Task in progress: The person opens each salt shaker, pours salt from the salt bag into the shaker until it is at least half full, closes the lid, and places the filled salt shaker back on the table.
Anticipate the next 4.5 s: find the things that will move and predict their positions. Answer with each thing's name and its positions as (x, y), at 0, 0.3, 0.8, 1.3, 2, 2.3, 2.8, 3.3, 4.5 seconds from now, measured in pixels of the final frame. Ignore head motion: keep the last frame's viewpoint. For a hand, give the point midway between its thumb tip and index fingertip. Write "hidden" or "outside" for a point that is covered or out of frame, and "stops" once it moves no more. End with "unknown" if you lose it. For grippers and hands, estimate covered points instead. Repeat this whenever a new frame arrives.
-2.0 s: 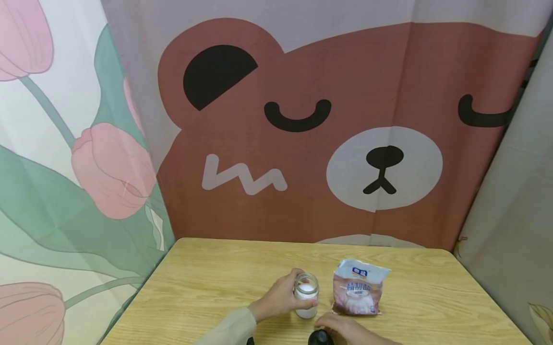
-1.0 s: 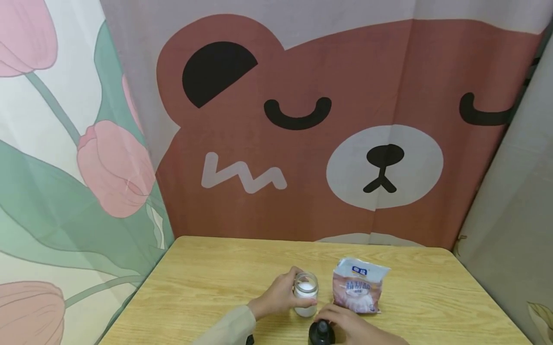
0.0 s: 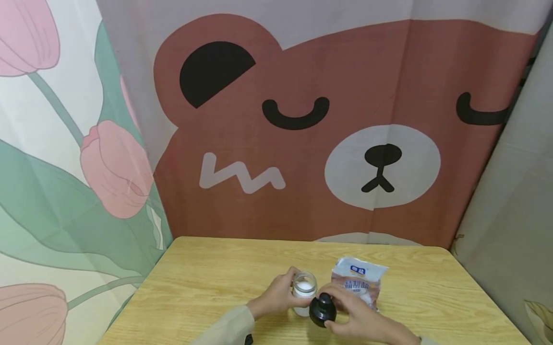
black domed salt shaker lid: (322, 310) (322, 305) (316, 287) (310, 277) (305, 281) stops
right hand: (323, 313) (322, 306) (316, 288) (310, 278) (304, 282) stops

